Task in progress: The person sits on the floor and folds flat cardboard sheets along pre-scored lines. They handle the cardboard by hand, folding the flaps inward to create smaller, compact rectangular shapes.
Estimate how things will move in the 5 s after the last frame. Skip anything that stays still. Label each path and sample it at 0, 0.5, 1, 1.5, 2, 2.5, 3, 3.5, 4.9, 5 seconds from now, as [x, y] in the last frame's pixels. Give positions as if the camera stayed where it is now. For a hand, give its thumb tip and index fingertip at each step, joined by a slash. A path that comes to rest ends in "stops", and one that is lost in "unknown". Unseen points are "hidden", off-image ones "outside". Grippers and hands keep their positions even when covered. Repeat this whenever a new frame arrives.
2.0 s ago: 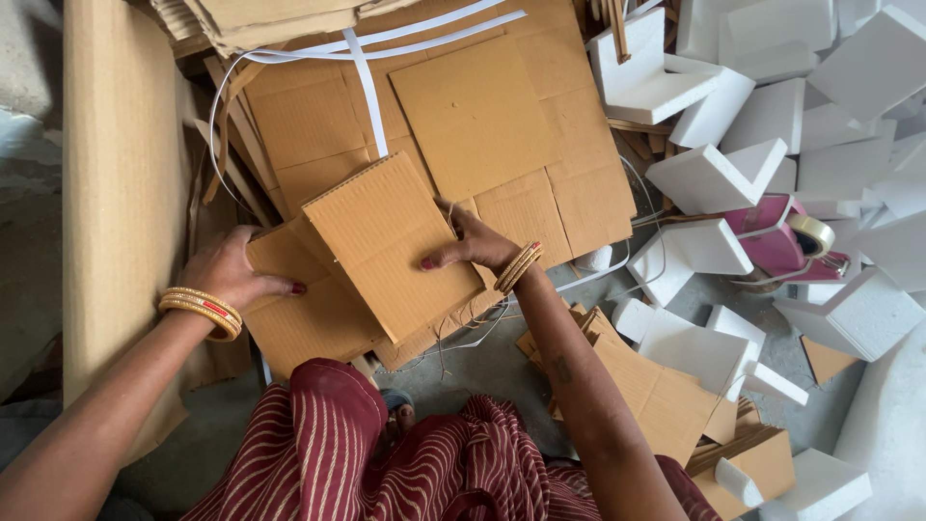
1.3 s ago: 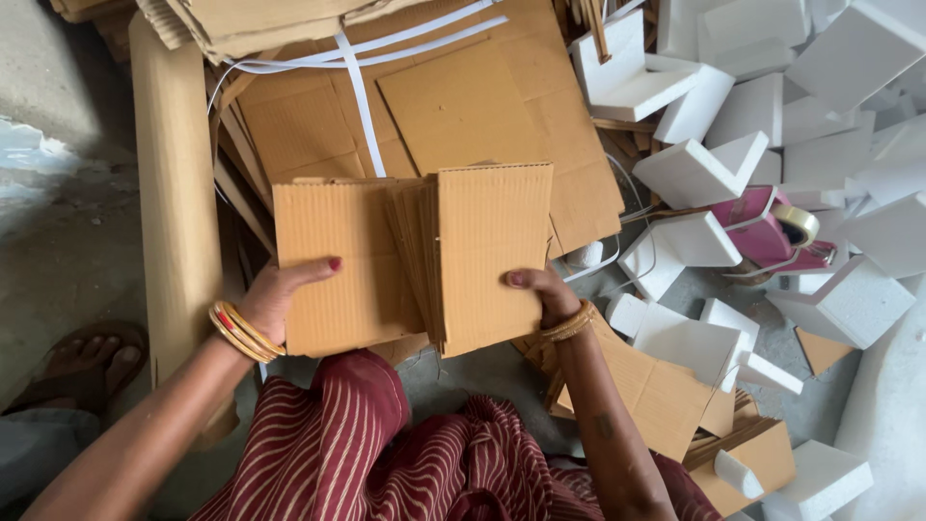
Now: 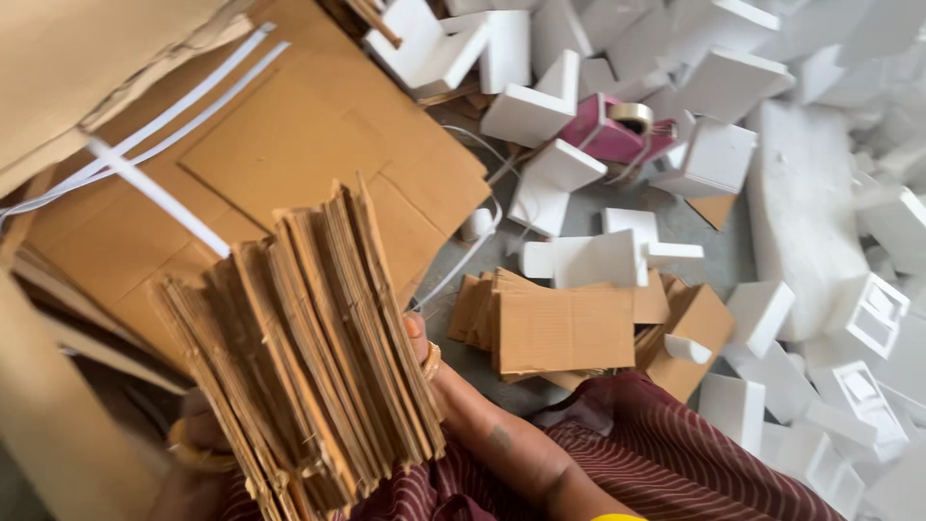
stack of small cardboard pieces: [304, 355] [276, 285] [357, 278] [394, 302] [642, 326] [648, 328] [575, 259] [628, 280] [657, 280] [648, 281]
white L-shaped foam piece: [553, 184] [553, 184] [553, 184] [553, 184] [553, 184] [521, 187] [499, 169] [526, 172] [518, 177] [517, 178]
left hand: [205, 378]/[223, 377] [224, 322]/[194, 300] [274, 287]/[285, 261] [300, 271]/[330, 255] [550, 213]/[553, 223] [527, 240]/[537, 219] [503, 214]/[503, 201] [524, 230]/[540, 201] [507, 233]/[535, 217] [509, 230]/[535, 211]
right hand: [395, 346]/[353, 323] [351, 327]/[385, 216] [420, 297]/[404, 248] [443, 322]/[419, 300] [639, 349]/[615, 314] [653, 354]/[633, 327] [630, 300]/[604, 280] [677, 349]/[653, 317] [698, 351]/[672, 328] [684, 346]/[658, 333]

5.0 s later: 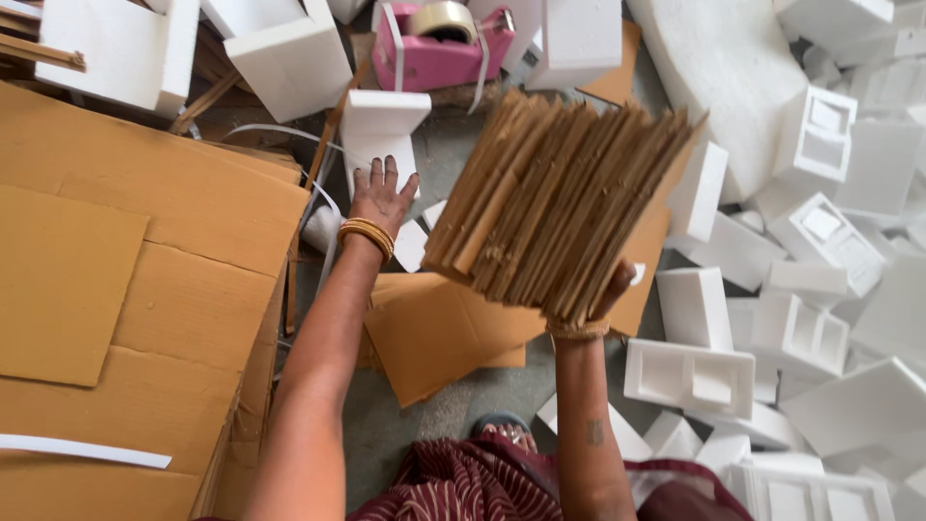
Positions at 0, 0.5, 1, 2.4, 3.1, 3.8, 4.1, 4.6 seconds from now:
stack of small cardboard pieces: [561, 203] [578, 227] [553, 225] [350, 142] [345, 140] [354, 152] [352, 152] [353, 135]
white L-shaped foam piece: [382, 137] [391, 127] [272, 28] hidden hidden hidden hidden hidden
left hand: [396, 202]/[418, 168] [415, 180]/[429, 153] [367, 69]/[368, 4] [380, 208]/[331, 121] [424, 231]/[378, 141] [371, 235]/[327, 237] [365, 231]/[331, 234] [386, 228]/[340, 218]
right hand: [621, 263]/[590, 257] [626, 269]/[600, 270] [591, 265]/[569, 263] [400, 162]/[397, 161] [452, 155]/[458, 149] [401, 184]/[424, 158] [399, 179]/[420, 152] [420, 152]/[452, 112]

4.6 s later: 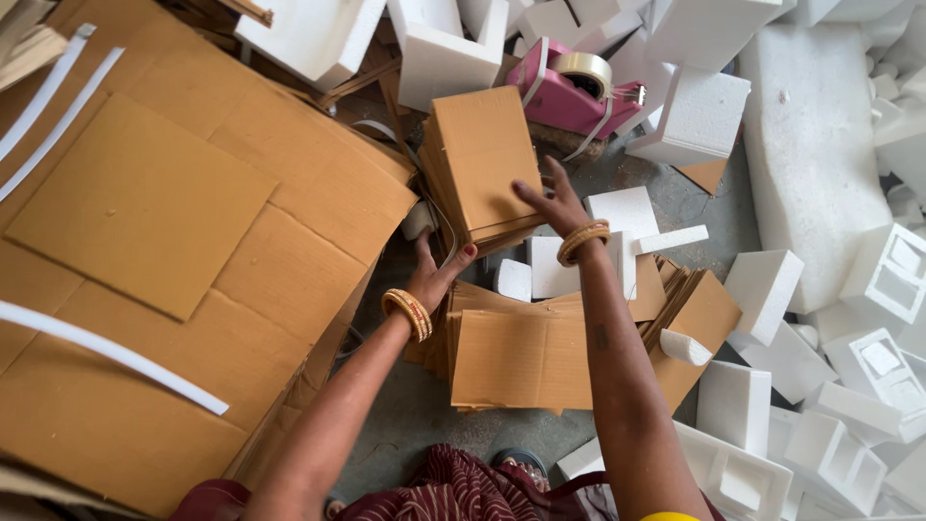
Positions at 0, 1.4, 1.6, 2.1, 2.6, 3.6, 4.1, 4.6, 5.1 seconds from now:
stack of small cardboard pieces: [482, 162] [399, 220] stops
plain square cardboard sheet: [142, 205] [202, 250] [200, 235] [191, 207] hidden hidden hidden hidden hidden
large scored cardboard sheets: [174, 311] [174, 311] [174, 311] [174, 311] [174, 311] [221, 256] [174, 243] [169, 238] [159, 254]
left hand: [472, 250]/[422, 225] [119, 314]/[57, 252] [110, 321]/[123, 269] [106, 323]/[70, 288] [175, 331]/[147, 304] [126, 413]/[85, 409] [168, 419]/[133, 417] [155, 422]/[143, 421] [139, 422]/[149, 415]
right hand: [518, 188]/[551, 158] [294, 206]/[285, 183] [307, 198]/[295, 180] [281, 249]/[266, 216] [45, 41]/[89, 2] [417, 226]/[476, 199] [378, 248]/[389, 233] [363, 263]/[379, 245] [359, 251]/[364, 250]

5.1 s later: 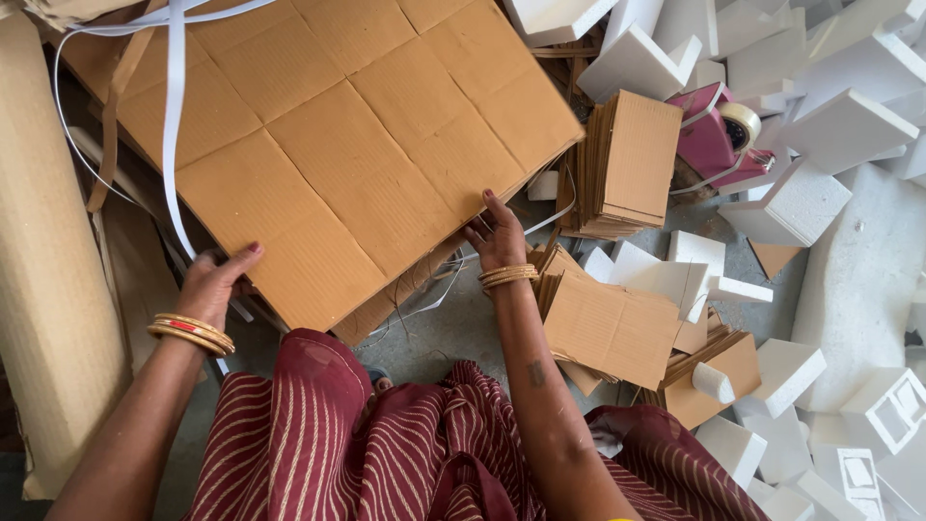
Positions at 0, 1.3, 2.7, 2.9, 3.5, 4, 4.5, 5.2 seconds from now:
large scored cardboard sheets: [340, 116] [356, 133] [418, 147] [425, 148] [417, 164] [456, 181] [417, 175] [428, 171]
left hand: [255, 246]/[250, 248] [313, 286]/[308, 276] [337, 136]/[286, 78] [327, 124]/[281, 97] [332, 138]/[317, 132] [440, 215]/[417, 147] [307, 135]/[308, 93] [354, 149]/[309, 82]
right hand: [489, 191]/[485, 194] [464, 215]/[476, 203] [560, 230]/[558, 215] [563, 233]/[554, 225] [575, 226]/[563, 218] [498, 174]/[521, 132] [562, 194]/[572, 162] [519, 171]/[548, 138]

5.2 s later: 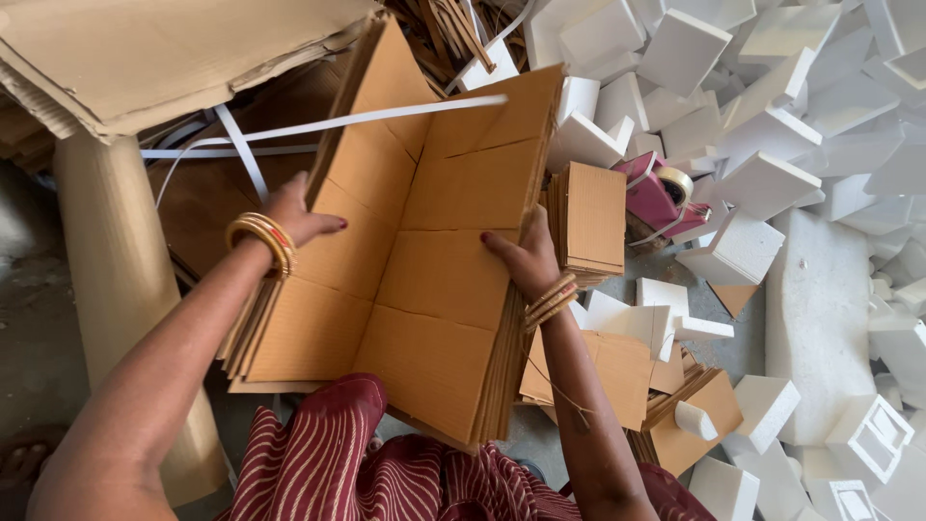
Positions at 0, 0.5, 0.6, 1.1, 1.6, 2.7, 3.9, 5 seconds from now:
large scored cardboard sheets: [402, 239] [487, 238] [501, 240] [574, 273] [580, 276] [351, 251] [359, 253] [371, 255]
left hand: [343, 224]/[304, 171] [282, 225]/[282, 186] [285, 227]/[285, 192] [328, 227]/[305, 218] [399, 184]/[394, 141] [312, 237]/[286, 197] [314, 248]/[282, 206] [393, 274]/[386, 216]
right hand: [487, 235]/[510, 206] [645, 229]/[643, 186] [668, 228]/[665, 181] [620, 245]/[617, 219] [638, 265]/[635, 227] [425, 286]/[422, 285] [470, 183]/[473, 149] [463, 169]/[474, 150]

